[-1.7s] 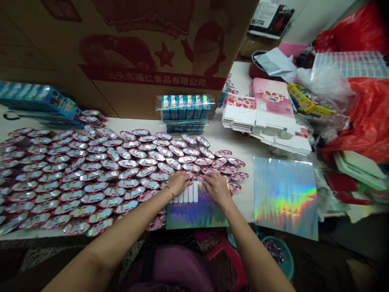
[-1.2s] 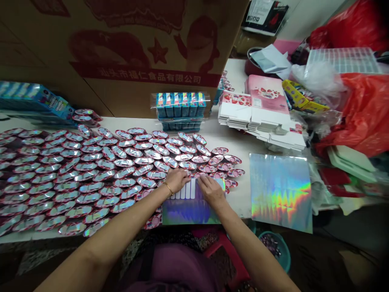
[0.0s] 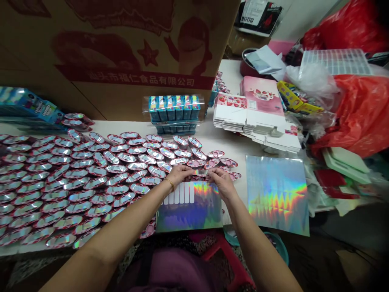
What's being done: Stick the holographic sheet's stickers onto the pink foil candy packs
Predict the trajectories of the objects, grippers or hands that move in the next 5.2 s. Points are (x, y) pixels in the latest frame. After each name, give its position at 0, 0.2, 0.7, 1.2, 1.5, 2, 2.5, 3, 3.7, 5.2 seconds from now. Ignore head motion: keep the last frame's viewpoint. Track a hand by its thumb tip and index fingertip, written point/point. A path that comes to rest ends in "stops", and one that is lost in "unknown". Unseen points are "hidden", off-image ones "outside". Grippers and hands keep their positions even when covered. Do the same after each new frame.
holographic sticker strip: (200, 172) (200, 168) (197, 162) (197, 163) (197, 163) (197, 163) hidden hidden hidden hidden
holographic sticker strip: hidden hidden hidden hidden (198, 190) (210, 177) (208, 172) (206, 171) (205, 172) hidden
left hand: (196, 170)/(194, 172) (193, 168)/(192, 170) (189, 161)/(187, 159) (197, 187)/(194, 189) (192, 186)/(191, 188) (193, 179)/(195, 179) (200, 161)/(201, 171) (202, 173)/(200, 175) (199, 170)/(197, 169) unknown
right hand: (209, 171)/(209, 174) (208, 166)/(208, 168) (205, 159)/(205, 161) (202, 187)/(197, 181) (201, 189)/(196, 182) (216, 178)/(215, 180) (216, 171)/(216, 173) (215, 170)/(214, 171) (213, 170)/(212, 172) (199, 193)/(198, 195)

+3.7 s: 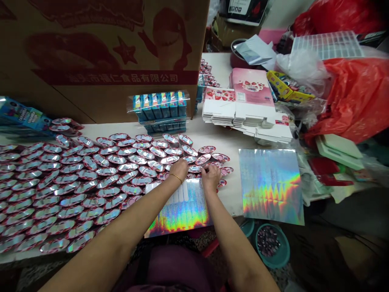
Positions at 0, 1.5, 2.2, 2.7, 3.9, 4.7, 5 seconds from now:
holographic sticker sheet: (179, 208) (179, 208) (179, 208) (179, 208) (117, 220) (110, 205) (110, 205)
holographic sticker strip: hidden (177, 190) (184, 178) (183, 179) (193, 171) stops
right hand: (203, 166)/(203, 169) (186, 190)/(186, 193) (193, 176)/(193, 178) (194, 177)/(194, 174) (143, 204)/(140, 201) (172, 176)/(172, 178) (173, 174)/(173, 176)

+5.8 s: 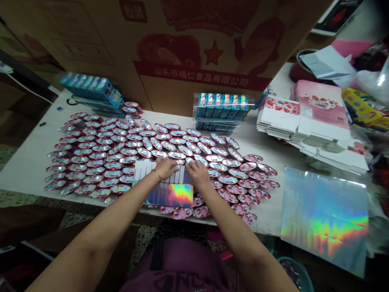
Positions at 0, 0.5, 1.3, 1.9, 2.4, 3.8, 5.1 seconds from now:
holographic sticker sheet: (165, 184) (159, 193) (130, 178) stops
holographic sticker strip: hidden (182, 182) (184, 189) (197, 181) (194, 180) (191, 182) hidden
left hand: (179, 168)/(175, 171) (176, 174)/(171, 177) (179, 187)/(180, 180) (190, 180)/(189, 183) (188, 180)/(186, 173) (172, 179)/(177, 180) (152, 185)/(151, 176)
right hand: (188, 170)/(184, 164) (185, 179)/(182, 174) (192, 193)/(192, 194) (204, 178)/(205, 180) (204, 178)/(202, 176) (190, 196)/(190, 198) (197, 194)/(193, 190)

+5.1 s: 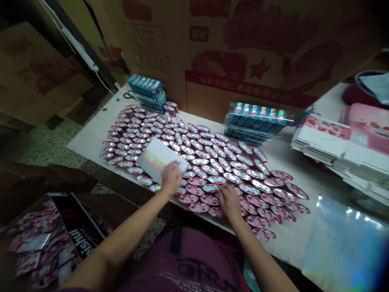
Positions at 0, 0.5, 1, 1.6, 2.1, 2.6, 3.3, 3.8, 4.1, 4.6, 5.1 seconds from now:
holographic sticker sheet: (160, 162) (160, 165) (164, 164) (193, 188) (184, 219) (213, 214) (148, 175) (138, 172) (139, 176) (145, 177) (153, 181)
left hand: (179, 172)/(179, 164) (142, 152)/(140, 143) (135, 157)/(140, 146) (150, 191)/(157, 190) (150, 247)/(170, 245) unknown
right hand: (216, 191)/(212, 187) (177, 170)/(181, 172) (192, 167)/(198, 155) (179, 204)/(177, 183) (221, 256)/(204, 237) (278, 238)/(267, 235) (191, 168)/(190, 174) (151, 140)/(151, 135) (150, 146)/(150, 139) (152, 148)/(150, 144) (165, 149)/(164, 144)

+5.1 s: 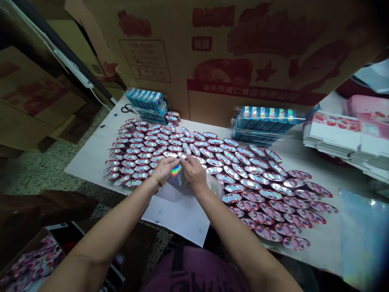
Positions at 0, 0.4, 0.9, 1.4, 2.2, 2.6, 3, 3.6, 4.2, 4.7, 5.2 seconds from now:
holographic sticker sheet: (181, 204) (180, 203) (169, 193) (169, 193) (169, 193) (165, 194) (163, 195) (168, 194) (168, 194) (167, 191) (167, 191)
holographic sticker strip: hidden (171, 175) (214, 209) (218, 200) (215, 193) (195, 197) hidden hidden hidden hidden hidden
holographic sticker strip: hidden hidden hidden hidden hidden hidden hidden hidden (154, 167) (185, 186) (214, 202)
left hand: (183, 160)/(180, 165) (172, 160)/(171, 164) (204, 201)/(206, 194) (214, 198)/(213, 199) (208, 196)/(209, 192) (165, 165)/(166, 165) (170, 187)/(170, 176) (171, 186)/(171, 179) (171, 187)/(173, 179) (176, 190)/(178, 181) (207, 202)/(206, 199)
right hand: (183, 164)/(180, 159) (178, 178)/(177, 179) (224, 214)/(223, 218) (225, 202)/(226, 204) (223, 195)/(218, 190) (206, 175)/(201, 171) (166, 161)/(166, 158) (161, 161)/(161, 159) (157, 160)/(156, 162) (195, 184)/(195, 185) (221, 203)/(221, 204)

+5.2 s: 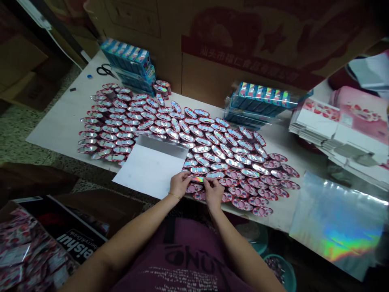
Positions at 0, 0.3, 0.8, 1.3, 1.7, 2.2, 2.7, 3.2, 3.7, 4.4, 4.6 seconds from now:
holographic sticker sheet: (152, 167) (152, 167) (152, 167) (153, 170) (164, 175) (165, 175) (167, 175) (165, 177) (165, 176) (159, 170) (159, 170)
holographic sticker strip: hidden hidden hidden hidden hidden hidden hidden (151, 153) (152, 153) (197, 184) (200, 184)
left hand: (191, 178)/(191, 175) (194, 177)/(194, 171) (189, 186)/(194, 180) (148, 138)/(146, 133) (143, 149)/(143, 143) (140, 145)/(138, 140) (141, 143)/(140, 141) (146, 144)/(146, 139) (143, 142)/(146, 140) (192, 180)/(193, 177) (195, 181)/(195, 176)
right hand: (205, 179)/(204, 180) (207, 180)/(205, 181) (210, 189)/(205, 179) (189, 142)/(183, 138) (148, 144)/(145, 140) (148, 150)/(147, 149) (150, 150)/(148, 149) (154, 148)/(149, 145) (157, 155)/(155, 157) (206, 186)/(206, 188) (209, 186)/(208, 188)

